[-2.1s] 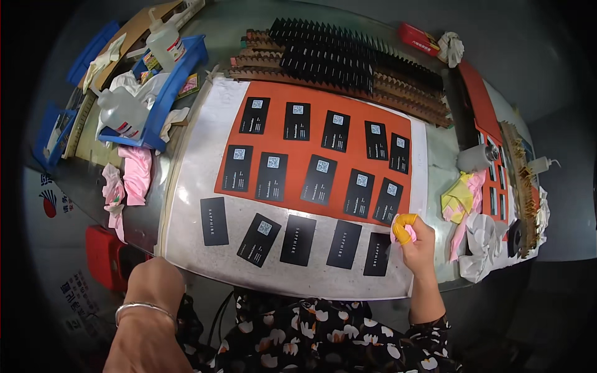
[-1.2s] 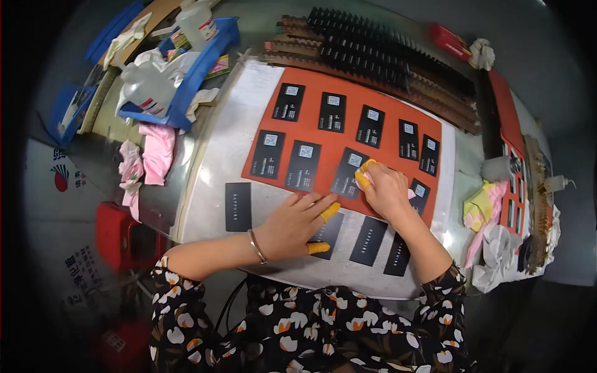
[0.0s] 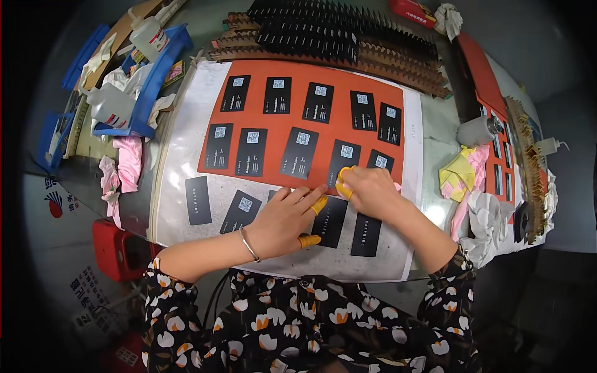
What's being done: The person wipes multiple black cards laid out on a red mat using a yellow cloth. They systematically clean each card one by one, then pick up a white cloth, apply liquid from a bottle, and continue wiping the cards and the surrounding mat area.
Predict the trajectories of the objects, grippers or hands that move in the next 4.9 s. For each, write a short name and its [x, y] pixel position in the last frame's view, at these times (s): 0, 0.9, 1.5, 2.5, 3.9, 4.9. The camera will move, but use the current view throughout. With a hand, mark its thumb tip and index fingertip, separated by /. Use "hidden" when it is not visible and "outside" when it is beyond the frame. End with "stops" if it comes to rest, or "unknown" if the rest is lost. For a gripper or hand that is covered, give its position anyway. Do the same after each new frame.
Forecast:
small pink cloth: [371, 186] [388, 197] [434, 217] [440, 188] [507, 157] [387, 183]
left hand: [316, 239]/[314, 206] [352, 243]/[358, 207] [309, 228]/[319, 197] [347, 243]/[357, 207] stops
right hand: [348, 173]/[350, 169] [381, 179]/[385, 174] [430, 201]/[432, 196] [439, 182]/[439, 181] [505, 133]/[507, 128] [389, 180]/[390, 174]

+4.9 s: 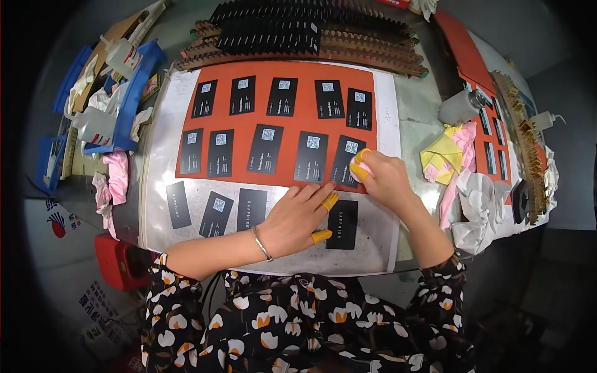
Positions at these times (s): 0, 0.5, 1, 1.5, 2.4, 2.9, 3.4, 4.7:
small pink cloth: [361, 172] [355, 167] [398, 191] [384, 205] [376, 209] [377, 208] [418, 175] [407, 172]
left hand: [326, 234]/[330, 199] [326, 235]/[327, 203] [318, 239]/[324, 206] [183, 189]/[168, 162] unknown
right hand: [362, 168]/[363, 162] [353, 170]/[354, 166] [391, 186]/[392, 181] [395, 173]/[393, 170] [390, 176]/[390, 173] [389, 175]/[389, 172] [420, 149]/[423, 141] [486, 182]/[495, 177]

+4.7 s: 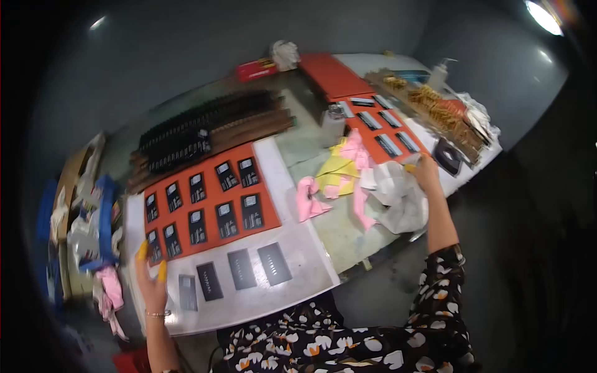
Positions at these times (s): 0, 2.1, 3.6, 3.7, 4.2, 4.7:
white cloth wrapped over a round pad: [399, 196] [236, 333] [112, 264] [113, 249] [98, 224] [90, 225]
left hand: [163, 264]/[146, 242] [215, 346]/[206, 324] [90, 259]/[92, 253] [90, 253]/[81, 251] [104, 238]/[89, 237] [105, 238]/[91, 236]
right hand: [407, 167]/[414, 159] [212, 330]/[209, 334] [90, 223]/[92, 231] [91, 200]/[91, 215] [88, 194]/[86, 206] [80, 196]/[78, 201]

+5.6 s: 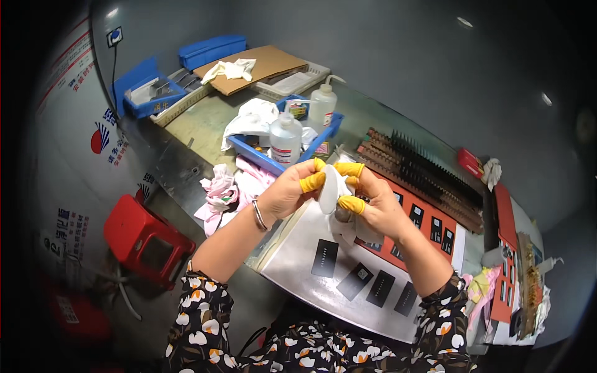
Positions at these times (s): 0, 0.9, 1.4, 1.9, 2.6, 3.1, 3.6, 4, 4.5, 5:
white cloth wrapped over a round pad: [336, 198] [446, 236] [428, 280] [401, 264] [394, 266] [403, 267] [405, 275] [421, 285] [405, 286] [400, 279]
left hand: [325, 171]/[329, 171] [403, 182]/[419, 188] [423, 236]/[429, 236] [389, 243]/[397, 238] [398, 245]/[402, 237] [400, 239]/[403, 232] [361, 225]/[373, 231] [411, 289]/[435, 239] [393, 275]/[411, 272] [401, 268]/[406, 261]
right hand: [341, 199]/[337, 172] [481, 197]/[474, 202] [451, 243]/[449, 241] [444, 233]/[440, 226] [413, 245]/[406, 242] [428, 255]/[427, 261] [437, 256]/[433, 266] [442, 263]/[437, 273] [401, 289]/[413, 251] [406, 273]/[400, 250]

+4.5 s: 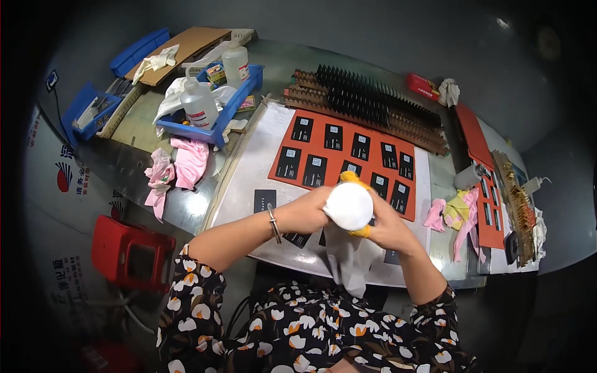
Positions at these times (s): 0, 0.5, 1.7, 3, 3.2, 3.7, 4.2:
white cloth wrapped over a round pad: [350, 222] [343, 214] [265, 169] [234, 89] [235, 87] [238, 88] [420, 244]
left hand: [333, 212]/[354, 205] [341, 202]/[347, 193] [216, 125]/[209, 114] [215, 118]/[199, 110] [216, 117]/[199, 109] [215, 115]/[198, 108] [276, 130]/[271, 98]
right hand: [345, 226]/[349, 179] [345, 206]/[333, 182] [258, 96]/[251, 98] [235, 54]/[225, 56] [236, 52]/[226, 54] [237, 47]/[225, 49] [441, 210]/[425, 207]

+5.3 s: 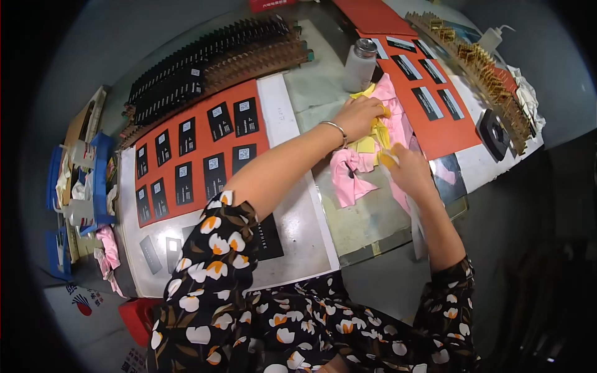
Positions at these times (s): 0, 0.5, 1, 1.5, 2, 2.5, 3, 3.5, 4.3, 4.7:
white cloth wrapped over a round pad: [413, 210] [372, 235] [312, 245] [306, 262] [273, 261] [266, 268] [237, 261] [229, 277] [233, 286] [229, 280]
left hand: [370, 123]/[387, 118] [261, 262]/[261, 238] [270, 286]/[268, 262] [263, 289]/[263, 267] [240, 285]/[232, 264] [227, 288]/[218, 268] [215, 290]/[204, 269] [197, 288]/[180, 265] [179, 275]/[158, 231] [185, 273]/[174, 234]
right hand: [386, 157]/[394, 151] [351, 211]/[361, 198] [263, 205]/[275, 193] [270, 235]/[287, 226] [238, 227]/[249, 214] [240, 241]/[252, 232] [196, 221]/[205, 210] [211, 265]/[221, 256] [226, 278]/[227, 268] [221, 276]/[225, 265]

